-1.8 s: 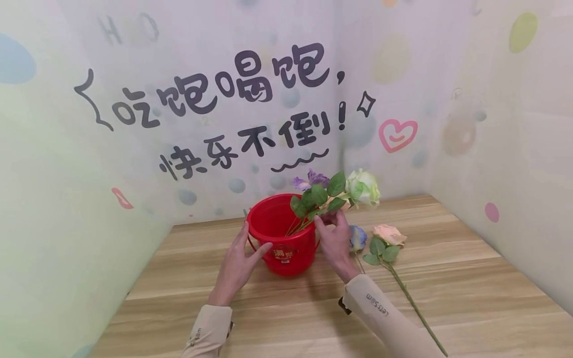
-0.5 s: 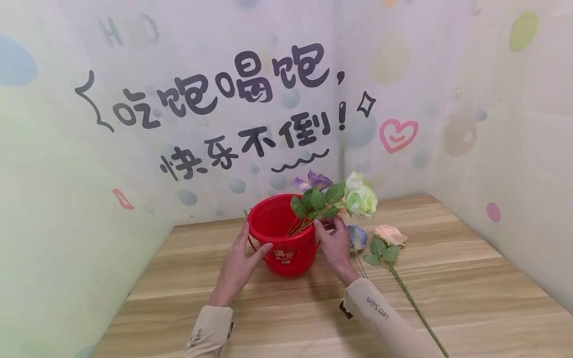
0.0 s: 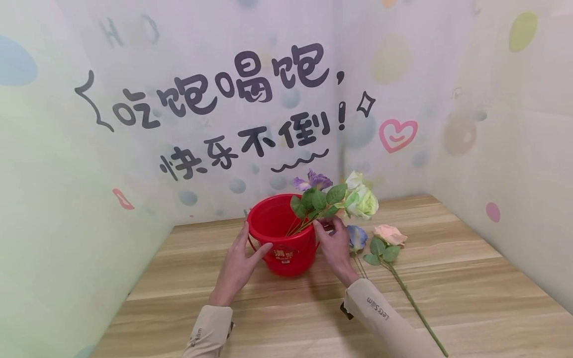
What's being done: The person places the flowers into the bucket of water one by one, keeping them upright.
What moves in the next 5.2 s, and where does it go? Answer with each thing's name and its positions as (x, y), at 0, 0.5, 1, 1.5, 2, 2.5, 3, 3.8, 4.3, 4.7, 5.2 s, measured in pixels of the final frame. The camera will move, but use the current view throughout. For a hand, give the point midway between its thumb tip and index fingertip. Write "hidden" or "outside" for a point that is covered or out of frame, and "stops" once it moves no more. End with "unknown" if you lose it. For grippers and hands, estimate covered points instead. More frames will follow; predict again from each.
peach pink rose: (388, 237) (388, 237) (388, 237) (388, 237) (388, 237) (388, 237) (388, 237) (386, 237) (384, 239) (388, 234) (396, 220)
right hand: (316, 221) (318, 221) (332, 227) (356, 229) (382, 241) (394, 256) (395, 264) (392, 270) (388, 270) (388, 263) (388, 253)

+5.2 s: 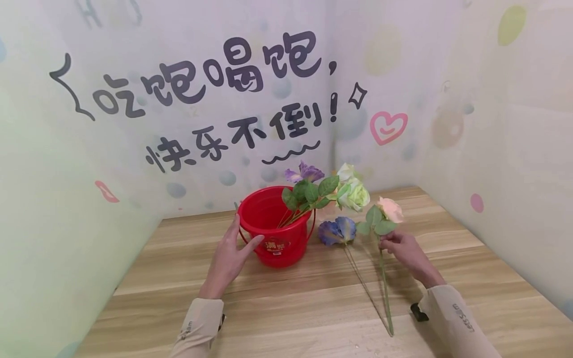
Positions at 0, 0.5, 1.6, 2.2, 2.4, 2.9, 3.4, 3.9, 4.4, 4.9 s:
peach pink rose: (388, 211) (395, 203) (416, 183) (427, 175) (428, 175) (420, 180) (416, 186) (412, 192) (412, 192) (407, 195)
right hand: (378, 244) (378, 234) (379, 212) (379, 201) (375, 199) (358, 197) (351, 197) (348, 195) (347, 192) (343, 192)

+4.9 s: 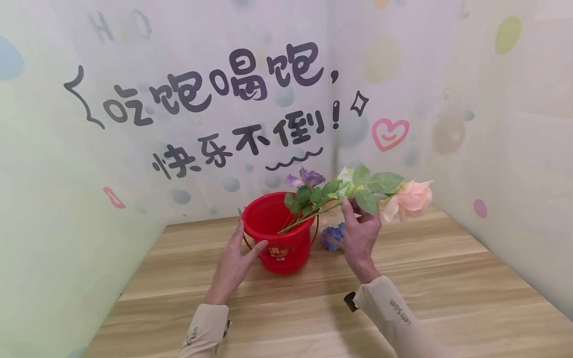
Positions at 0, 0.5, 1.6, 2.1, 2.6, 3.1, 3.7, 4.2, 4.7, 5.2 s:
peach pink rose: (408, 200) (396, 202) (370, 214) (362, 214) (355, 216) (359, 228) (357, 227) (350, 223) (350, 227) (351, 221)
right hand: (346, 198) (337, 202) (320, 210) (314, 207) (313, 209) (309, 215) (309, 220) (306, 217) (309, 214) (316, 212)

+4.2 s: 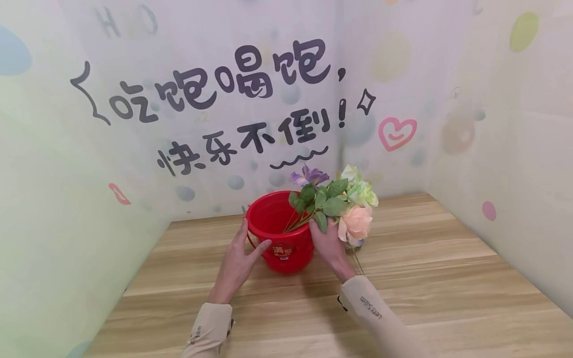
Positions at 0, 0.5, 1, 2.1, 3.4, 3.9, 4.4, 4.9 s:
blue iris flower: (355, 243) (355, 243) (355, 243) (355, 243) (355, 243) (346, 242) (349, 239) (377, 209)
right hand: (310, 216) (314, 214) (321, 211) (316, 227) (359, 253) (363, 262) (365, 260) (373, 241)

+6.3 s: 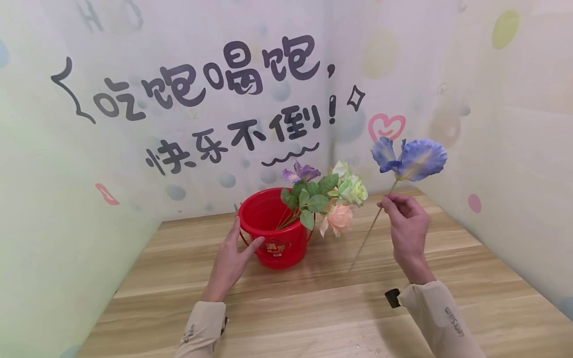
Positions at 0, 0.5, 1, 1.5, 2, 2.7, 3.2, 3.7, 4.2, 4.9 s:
blue iris flower: (409, 160) (395, 158) (385, 156) (386, 158) (375, 167) (365, 173) (357, 181) (349, 186) (340, 191) (331, 197)
right hand: (381, 198) (359, 193) (343, 186) (339, 182) (334, 188) (326, 194) (319, 200) (313, 203) (306, 208) (300, 214)

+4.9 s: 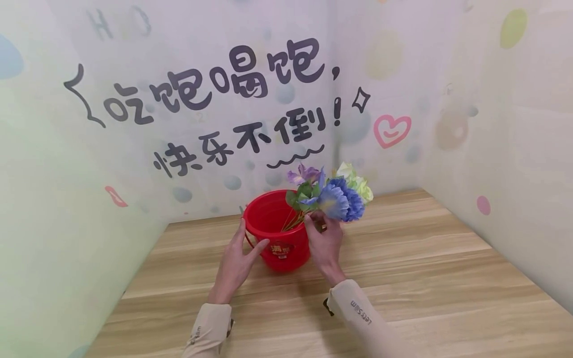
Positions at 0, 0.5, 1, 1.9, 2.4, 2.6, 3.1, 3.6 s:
blue iris flower: (336, 199) (337, 207) (336, 208) (330, 209) (328, 211) stops

